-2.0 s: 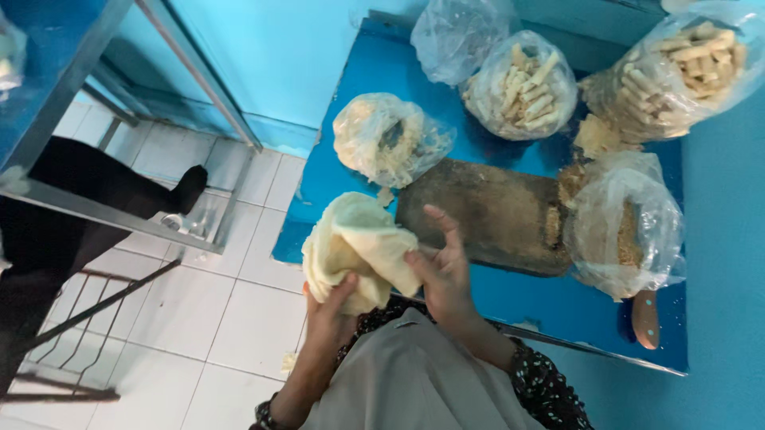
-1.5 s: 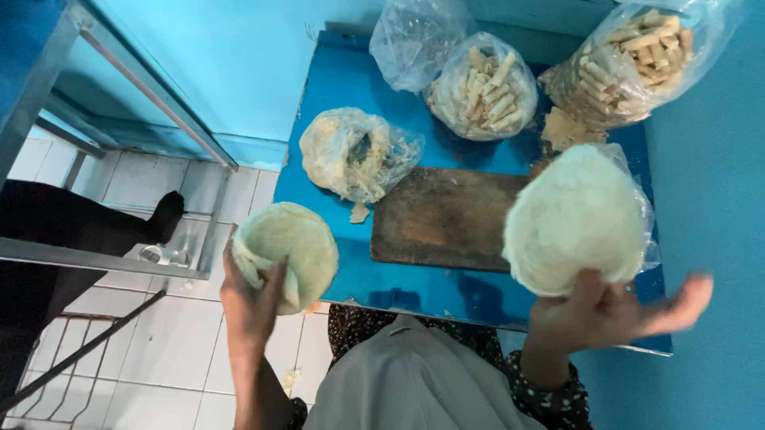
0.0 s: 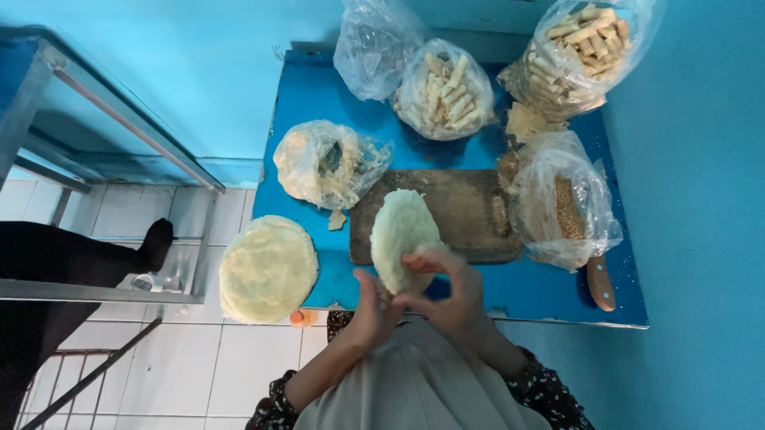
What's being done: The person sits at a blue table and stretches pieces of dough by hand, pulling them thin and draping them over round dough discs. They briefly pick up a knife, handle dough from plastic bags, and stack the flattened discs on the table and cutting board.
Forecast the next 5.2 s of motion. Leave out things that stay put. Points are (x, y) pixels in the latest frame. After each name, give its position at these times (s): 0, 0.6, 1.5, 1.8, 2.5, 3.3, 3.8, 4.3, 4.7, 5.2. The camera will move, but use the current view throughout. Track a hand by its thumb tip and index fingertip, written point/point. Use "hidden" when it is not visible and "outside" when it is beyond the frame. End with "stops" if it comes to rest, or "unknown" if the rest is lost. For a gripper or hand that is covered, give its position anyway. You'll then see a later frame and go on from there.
thin stack of round dough wrappers: (403, 241) (419, 240) (418, 240) (403, 250) (306, 265) (294, 259) (309, 259) (395, 243) (418, 269) (404, 242)
left hand: (355, 269)/(414, 251) (413, 273)/(415, 243) (404, 274)/(407, 254) (387, 281)/(386, 251) (286, 295)/(290, 263) (271, 285)/(279, 255) (271, 287)/(289, 252) (340, 254)/(378, 233) (369, 257)/(408, 253) (370, 259)/(410, 246)
right hand: (409, 280)/(428, 248) (432, 259)/(446, 224) (424, 278)/(442, 241) (474, 251)/(503, 218) (575, 224)/(580, 240) (440, 261)/(452, 247) (421, 292)/(404, 279) (456, 249)/(475, 199) (423, 244)/(436, 198) (415, 280)/(418, 259)

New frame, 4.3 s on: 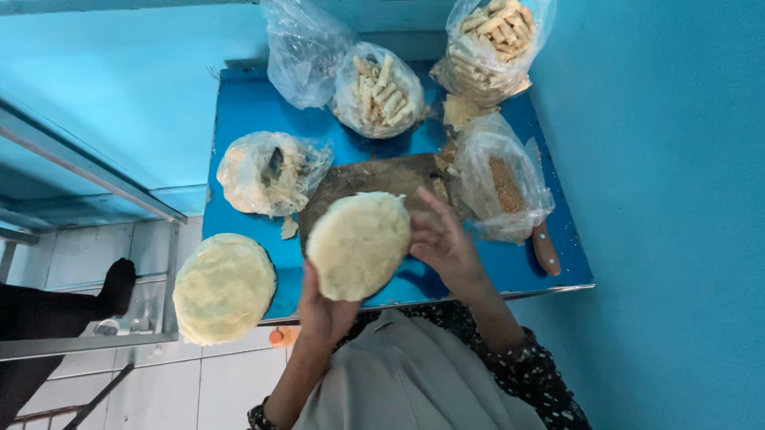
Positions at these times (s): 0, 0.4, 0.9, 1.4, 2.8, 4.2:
thin stack of round dough wrappers: (357, 245) (382, 266) (365, 242) (374, 237) (402, 265) (377, 248)
left hand: (302, 263)/(340, 237) (334, 263)/(373, 253) (335, 265)/(374, 246) (350, 255)/(372, 229) (413, 318)/(397, 251) (328, 252)/(363, 237)
right hand: (414, 241)/(426, 190) (382, 240)/(387, 194) (379, 277)/(379, 256) (389, 264)/(384, 260) (416, 288)/(415, 281) (394, 261)/(401, 243)

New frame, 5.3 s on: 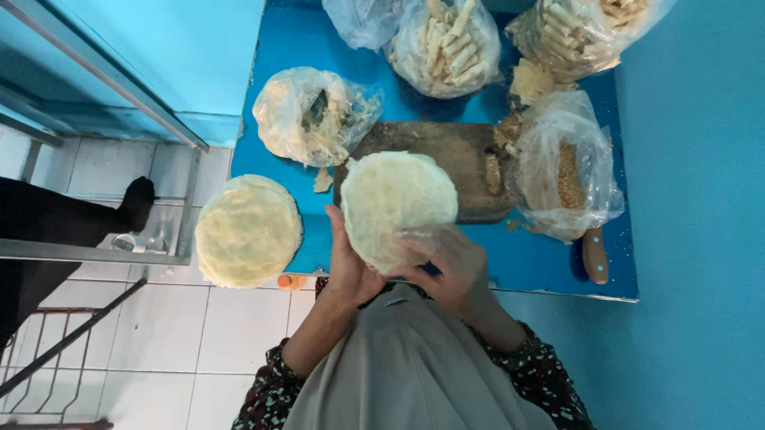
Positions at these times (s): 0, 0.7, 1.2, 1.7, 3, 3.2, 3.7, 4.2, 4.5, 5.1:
thin stack of round dough wrappers: (398, 210) (407, 220) (407, 218) (411, 221) (413, 237) (412, 240) (410, 245) (414, 248) (415, 250) (424, 254)
left hand: (325, 209)/(390, 193) (355, 230)/(409, 218) (350, 211)/(410, 207) (361, 230)/(410, 219) (398, 287)/(411, 242) (403, 285)/(410, 247) (399, 290)/(408, 250) (344, 255)/(409, 241) (355, 259)/(417, 248) (369, 273)/(425, 259)
right hand: (391, 275)/(400, 243) (402, 249)/(410, 238) (396, 268)/(404, 247) (410, 246)/(409, 238) (434, 258)/(435, 252) (422, 292)/(429, 263) (443, 253)/(436, 252) (396, 320)/(403, 304) (406, 320)/(416, 300) (409, 310)/(430, 286)

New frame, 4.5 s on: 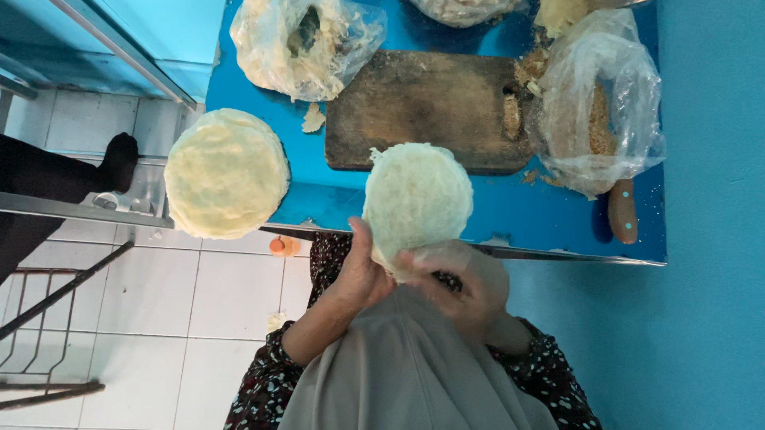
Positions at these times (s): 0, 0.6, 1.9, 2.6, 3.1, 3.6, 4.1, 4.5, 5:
thin stack of round dough wrappers: (417, 208) (427, 213) (434, 223) (433, 232) (435, 252) (439, 257) (438, 263) (414, 257) (310, 225)
left hand: (350, 217)/(419, 208) (366, 233)/(427, 221) (416, 286)/(427, 237) (404, 282)/(433, 239) (404, 301)/(418, 220) (425, 282)/(427, 218) (423, 281)/(434, 240) (368, 248)/(389, 230) (249, 245)/(268, 206)
right hand: (405, 282)/(417, 260) (409, 271)/(433, 245) (430, 277)/(470, 234) (460, 250)/(502, 199) (457, 255)/(467, 243) (440, 264)/(449, 249) (447, 263)/(476, 237) (470, 263)/(473, 238) (549, 245)/(526, 218)

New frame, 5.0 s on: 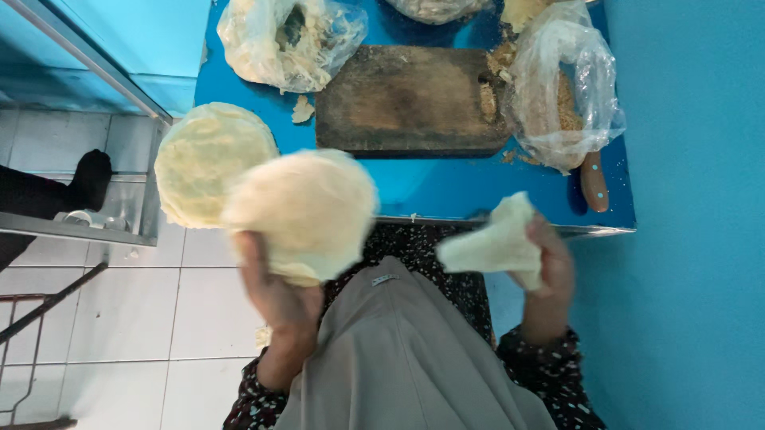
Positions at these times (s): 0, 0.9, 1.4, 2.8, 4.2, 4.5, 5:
thin stack of round dough wrappers: (301, 217) (266, 223) (288, 221) (338, 227) (384, 217) (380, 225) (393, 233)
single round dough wrapper: (496, 242) (413, 112) (407, 110) (397, 94) (384, 95) stops
single round dough wrapper: hidden hidden hidden hidden hidden (397, 232) (413, 228)
left hand: (242, 238)/(258, 202) (209, 250)/(219, 210) (233, 242)/(245, 206) (280, 225)/(302, 202) (380, 248)/(350, 194) (378, 250)/(363, 200) (393, 268)/(378, 208)
right hand: (531, 225)/(507, 204) (446, 102)/(450, 65) (455, 84)/(458, 52) (438, 134)/(428, 122) (384, 247)/(390, 224) (400, 242)/(415, 219) (405, 237)/(414, 222)

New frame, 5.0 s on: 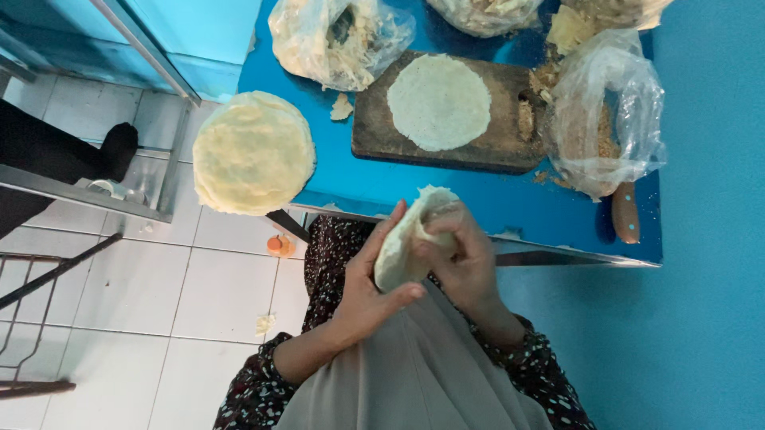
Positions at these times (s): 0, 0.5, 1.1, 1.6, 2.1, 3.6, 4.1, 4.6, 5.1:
thin stack of round dough wrappers: (412, 239) (381, 241) (303, 219) (316, 222) (320, 224) (329, 228) (332, 231) (336, 235) (358, 241)
single round dough wrapper: (433, 236) (453, 234) (560, 147) (449, 100) (445, 107) (440, 102) stops
left hand: (409, 274)/(401, 212) (348, 229)/(368, 211) (258, 226)/(272, 199) (267, 227)/(283, 204) (271, 227)/(286, 202) (284, 231)/(295, 207) (288, 232)/(299, 207) (292, 233)/(306, 209) (312, 231)/(334, 213)
right hand: (424, 245)/(435, 231) (494, 207)/(494, 197) (576, 144)/(579, 105) (473, 91)/(475, 62) (472, 120)/(487, 40) (434, 147)/(429, 122) (433, 139)/(432, 117) (424, 143)/(429, 131) (474, 95)/(482, 77)

